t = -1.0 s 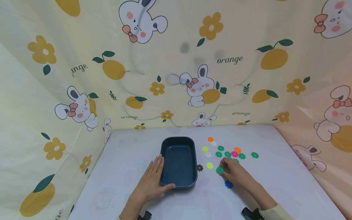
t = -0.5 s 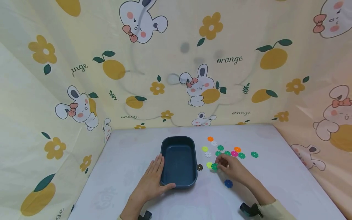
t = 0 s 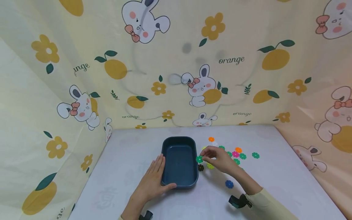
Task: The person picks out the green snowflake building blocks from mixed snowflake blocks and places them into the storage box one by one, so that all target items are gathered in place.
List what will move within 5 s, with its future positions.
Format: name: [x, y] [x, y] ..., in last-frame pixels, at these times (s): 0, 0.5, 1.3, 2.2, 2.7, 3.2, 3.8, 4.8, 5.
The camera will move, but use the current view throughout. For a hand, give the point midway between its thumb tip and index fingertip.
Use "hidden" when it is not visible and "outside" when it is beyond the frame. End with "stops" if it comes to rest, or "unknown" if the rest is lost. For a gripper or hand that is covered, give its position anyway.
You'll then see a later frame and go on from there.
green snowflake block: [199, 159] [180, 164] [172, 172] stops
green snowflake block: [219, 154] [219, 154] [219, 154] [219, 154] [219, 154] [219, 154] [219, 154] [193, 150] [186, 153]
right hand: [204, 157] [185, 161] [176, 168] [178, 160] [202, 151] [222, 154] [223, 154] [198, 149] [190, 151]

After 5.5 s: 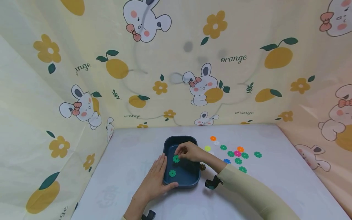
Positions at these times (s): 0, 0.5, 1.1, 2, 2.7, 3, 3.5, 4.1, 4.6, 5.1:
green snowflake block: [176, 159] [174, 163] stops
green snowflake block: [223, 147] [223, 147] [223, 147] [223, 147] [223, 147] [223, 147] [219, 148] [197, 146] [181, 152] [175, 156]
right hand: [180, 156] [178, 160] [177, 161] [212, 145] [227, 147] [227, 148] [223, 147] [201, 145] [186, 150] [180, 153]

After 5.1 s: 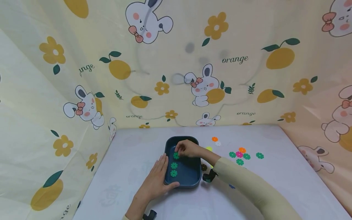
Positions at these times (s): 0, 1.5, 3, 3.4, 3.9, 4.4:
green snowflake block: [233, 155] [233, 155] [232, 154] [228, 153] [210, 146] [190, 146]
right hand: [181, 153] [195, 148] [235, 154] [232, 152] [215, 144] [195, 144]

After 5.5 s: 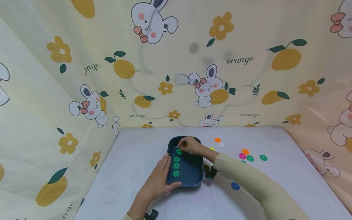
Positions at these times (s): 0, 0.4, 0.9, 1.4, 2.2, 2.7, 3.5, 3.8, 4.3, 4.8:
green snowflake block: [247, 173] [247, 173] [247, 173] [247, 173] [247, 173] [247, 173] [239, 167] [227, 161] [207, 159] [190, 164]
right hand: [183, 148] [182, 149] [182, 149] [198, 143] [239, 156] [250, 172] [243, 166] [231, 160] [211, 157] [194, 162]

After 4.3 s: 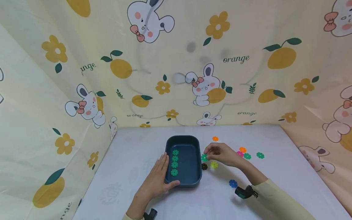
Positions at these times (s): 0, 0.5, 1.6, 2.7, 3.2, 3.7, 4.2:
green snowflake block: [205, 158] [188, 163] [182, 172] stops
right hand: [209, 156] [192, 161] [185, 168] [207, 155] [230, 156] [244, 162] [245, 162]

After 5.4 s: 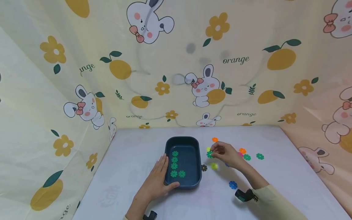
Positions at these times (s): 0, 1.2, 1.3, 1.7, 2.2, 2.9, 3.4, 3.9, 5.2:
green snowflake block: [210, 154] [181, 162] [181, 163] [181, 165] stops
green snowflake block: [247, 157] [247, 157] [247, 157] [247, 157] [247, 157] [247, 157] [247, 157] [247, 156] [222, 154]
right hand: [214, 153] [185, 160] [185, 160] [184, 162] [184, 159] [209, 150] [236, 152] [251, 157] [227, 153]

